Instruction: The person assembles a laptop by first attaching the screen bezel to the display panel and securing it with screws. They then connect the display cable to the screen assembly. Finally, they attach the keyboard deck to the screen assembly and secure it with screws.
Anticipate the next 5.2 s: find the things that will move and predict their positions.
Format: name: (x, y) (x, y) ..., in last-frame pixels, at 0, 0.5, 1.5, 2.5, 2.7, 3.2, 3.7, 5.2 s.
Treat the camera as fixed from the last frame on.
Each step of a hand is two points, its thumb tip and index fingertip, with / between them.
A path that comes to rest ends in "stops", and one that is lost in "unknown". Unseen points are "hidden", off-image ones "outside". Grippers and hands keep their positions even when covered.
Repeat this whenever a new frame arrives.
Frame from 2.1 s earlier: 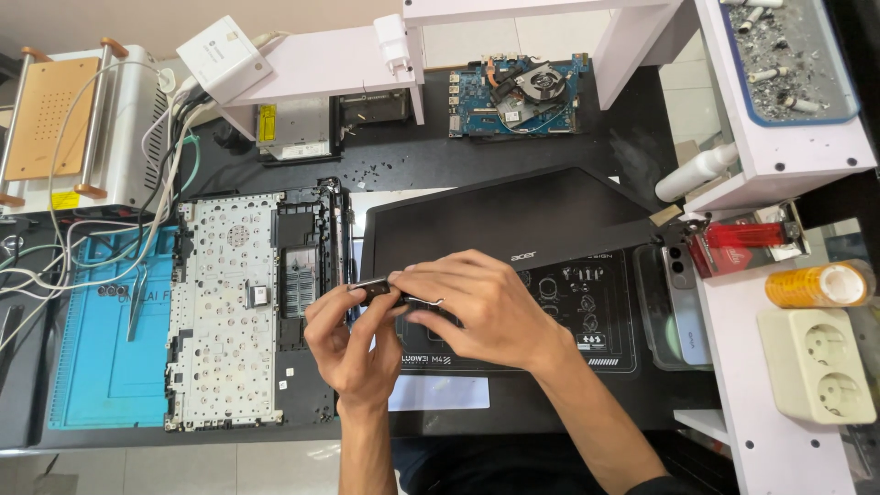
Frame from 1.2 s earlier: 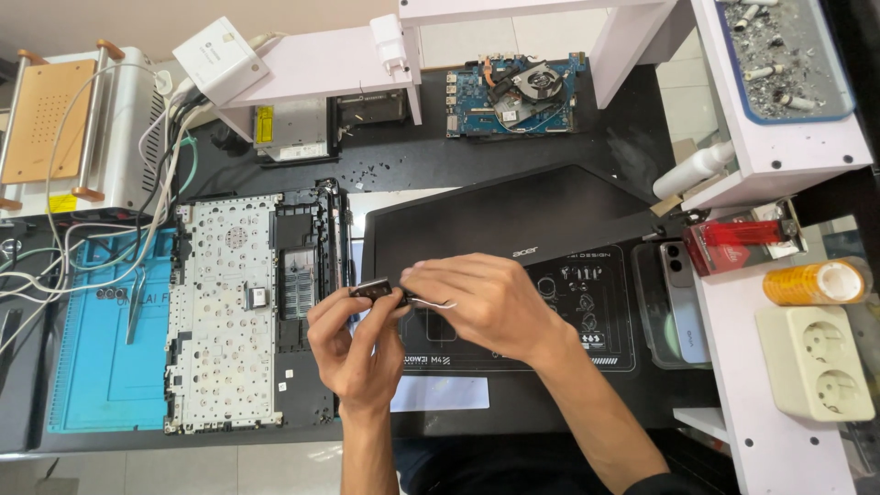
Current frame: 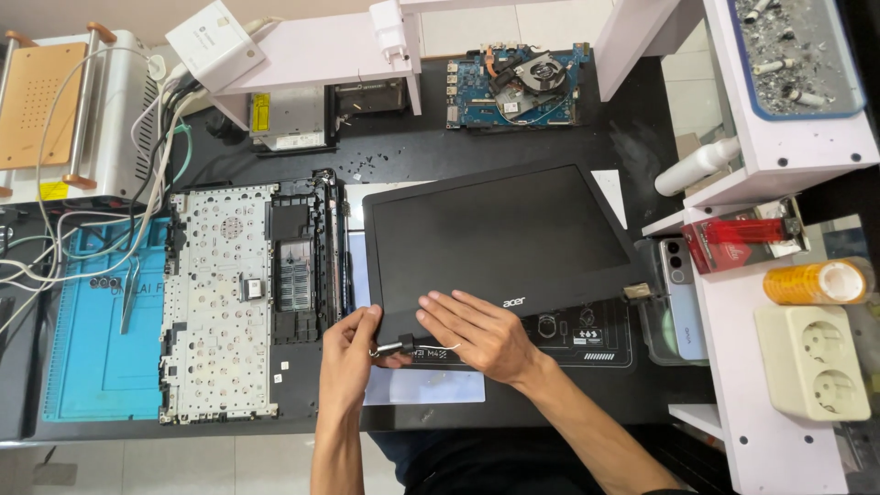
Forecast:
black Acer laptop screen assembly: (492, 247) (489, 248) (487, 235) (491, 223) (491, 223) (492, 224) stops
left hand: (377, 308)/(395, 326) (374, 275)/(386, 281) (380, 243)/(376, 249) (390, 202)/(378, 215) (392, 204)/(377, 213) (374, 228)/(360, 236) (332, 281)/(310, 274) (331, 292)/(305, 268)
right hand: (442, 327)/(420, 311) (458, 331)/(423, 315) (606, 246)/(616, 221) (607, 243)/(618, 223) (606, 241)/(617, 222) (600, 246)/(615, 220) (528, 268)/(525, 242) (299, 191)/(315, 153)

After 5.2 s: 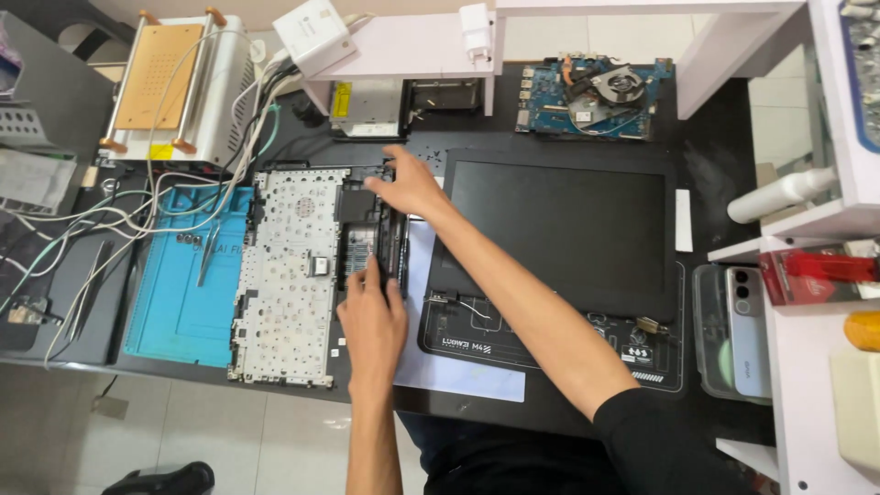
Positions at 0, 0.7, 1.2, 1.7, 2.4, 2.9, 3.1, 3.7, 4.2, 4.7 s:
black keyboard deck with silver backplate: (311, 275) (302, 285) (298, 287) (304, 288) (434, 301) (464, 260) (443, 248) (498, 221) (549, 266) (560, 189)
left hand: (389, 282)/(368, 255) (306, 393)/(270, 395) (298, 396)/(276, 395) (285, 406)/(257, 401) (294, 337)/(288, 312) (297, 352)/(333, 301) (345, 334)/(349, 298) (390, 100)/(410, 106) (637, 157)/(609, 166) (394, 180)/(399, 160)
right hand: (368, 181)/(386, 147) (357, 192)/(369, 170) (343, 206)/(351, 173) (364, 209)/(378, 171) (569, 260)/(554, 257) (602, 307)/(602, 287) (579, 327)/(576, 302) (592, 423)/(586, 414) (685, 252)/(687, 210) (734, 231)/(745, 209)

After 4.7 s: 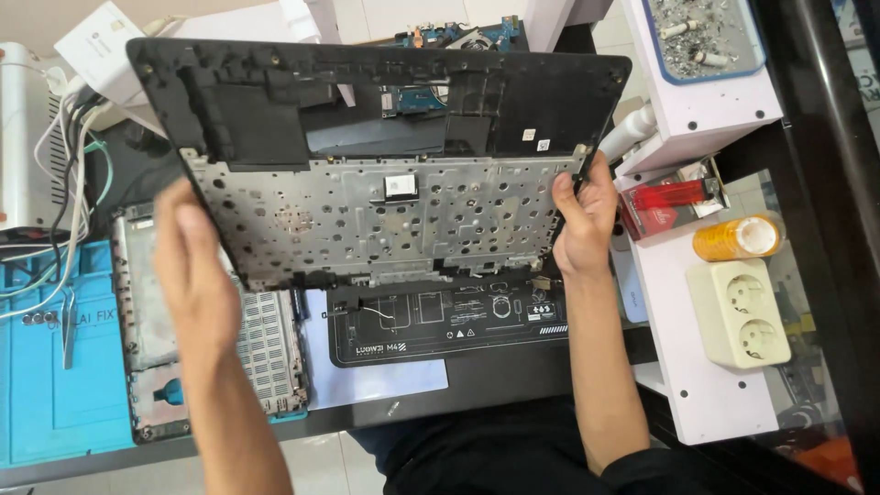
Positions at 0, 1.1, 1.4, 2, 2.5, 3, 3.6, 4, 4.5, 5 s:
black keyboard deck with silver backplate: (389, 172) (428, 194) (430, 190) (432, 196) (430, 193) (432, 200) (437, 210) (439, 223) (442, 223) (435, 228)
left hand: (190, 206)/(199, 182) (303, 230)/(308, 226) (305, 231)/(311, 227) (307, 231)/(313, 225) (305, 225)/(310, 218) (308, 230)/(313, 221) (314, 235)/(310, 224) (322, 241)/(315, 223) (332, 237)/(316, 226) (303, 240)/(304, 240)
right hand: (559, 174)/(566, 152) (562, 179)/(565, 162) (562, 182)/(565, 160) (566, 191)/(569, 176) (563, 190)/(562, 175) (559, 198)/(559, 182) (549, 195)/(554, 179) (538, 210)/(554, 185) (537, 217)/(559, 188) (535, 218)/(562, 176)

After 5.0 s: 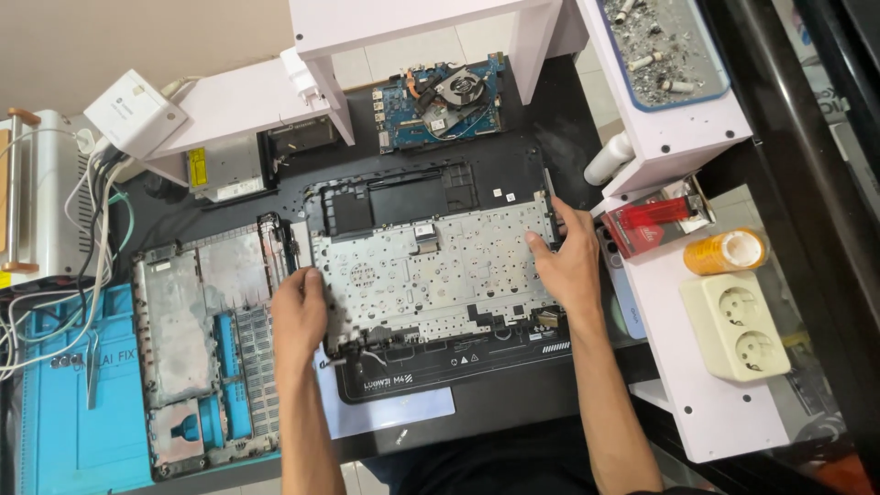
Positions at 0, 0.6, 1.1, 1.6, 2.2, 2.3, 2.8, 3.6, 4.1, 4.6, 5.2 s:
black keyboard deck with silver backplate: (435, 253) (417, 244) (405, 247) (427, 320) (349, 344) (325, 338) (397, 342) (445, 291) (443, 262) stops
left hand: (310, 270)/(312, 269) (289, 268)/(307, 270) (296, 331)/(312, 317) (220, 410)/(316, 362) (292, 453)/(278, 425) (270, 443)/(282, 400) (232, 468)/(265, 401) (324, 339)/(328, 334) (333, 308)/(329, 305) (335, 303)/(329, 301) (331, 313)/(324, 309)
right hand: (529, 239)/(553, 199) (519, 229)/(529, 186) (582, 221)/(514, 205) (503, 278)/(483, 269) (479, 271)/(415, 295) (489, 285)/(428, 288) (519, 333)/(485, 323) (548, 290)/(541, 253) (546, 275)/(557, 237) (548, 277)/(561, 241) (541, 275)/(560, 242)

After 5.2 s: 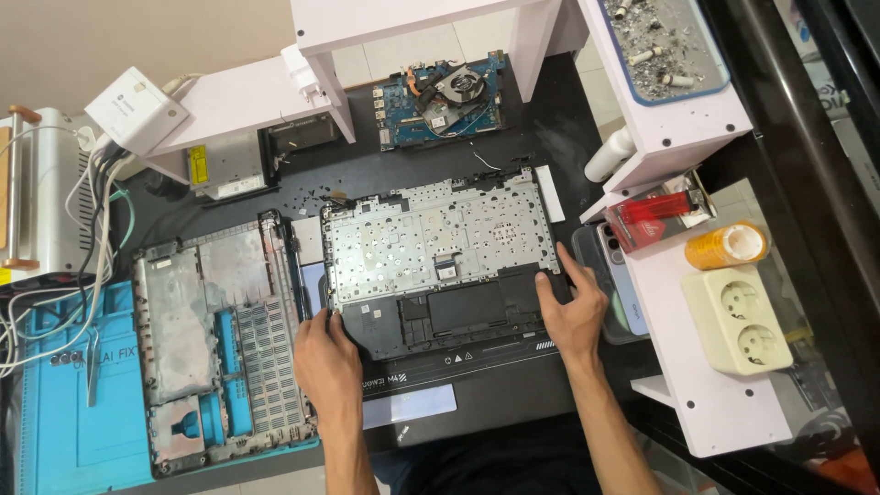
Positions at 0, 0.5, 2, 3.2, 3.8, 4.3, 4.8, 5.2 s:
left hand: (332, 316)/(325, 312) (332, 313)/(324, 326) (335, 217)/(316, 192) (327, 223)/(319, 200) (323, 219)/(315, 197) stops
right hand: (541, 276)/(561, 243) (541, 281)/(559, 248) (493, 182)/(508, 140) (491, 183)/(505, 154) (491, 182)/(507, 153) (490, 178)/(508, 151) (491, 178)/(513, 161) (492, 179)/(516, 170)

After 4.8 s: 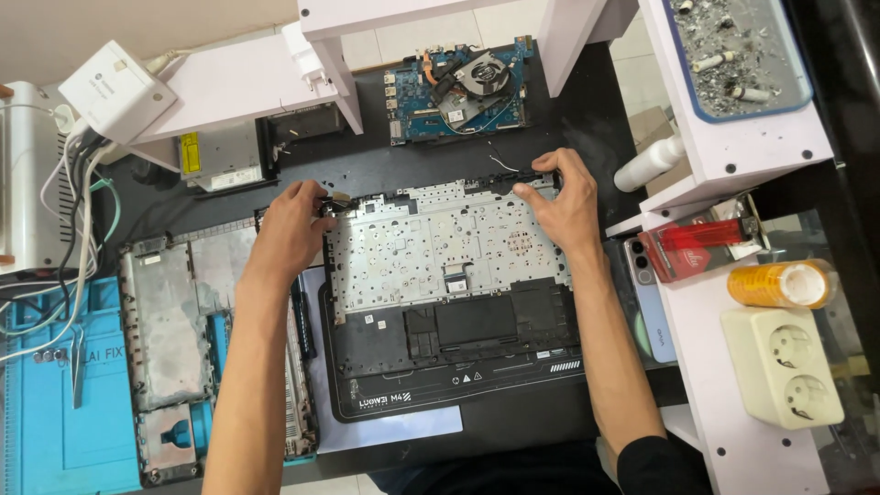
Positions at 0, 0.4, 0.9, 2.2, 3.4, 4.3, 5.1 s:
left hand: (331, 224)/(321, 198) (331, 222)/(322, 199) (332, 217)/(324, 174) (547, 180)/(529, 173) (546, 188)/(536, 169) (531, 184)/(537, 163) (539, 180)/(534, 172)
right hand: (516, 188)/(544, 171) (518, 189)/(546, 181) (522, 184)/(548, 167) (560, 170)/(564, 174) (551, 196)/(556, 166) (566, 199)/(565, 162) (549, 200)/(569, 153)

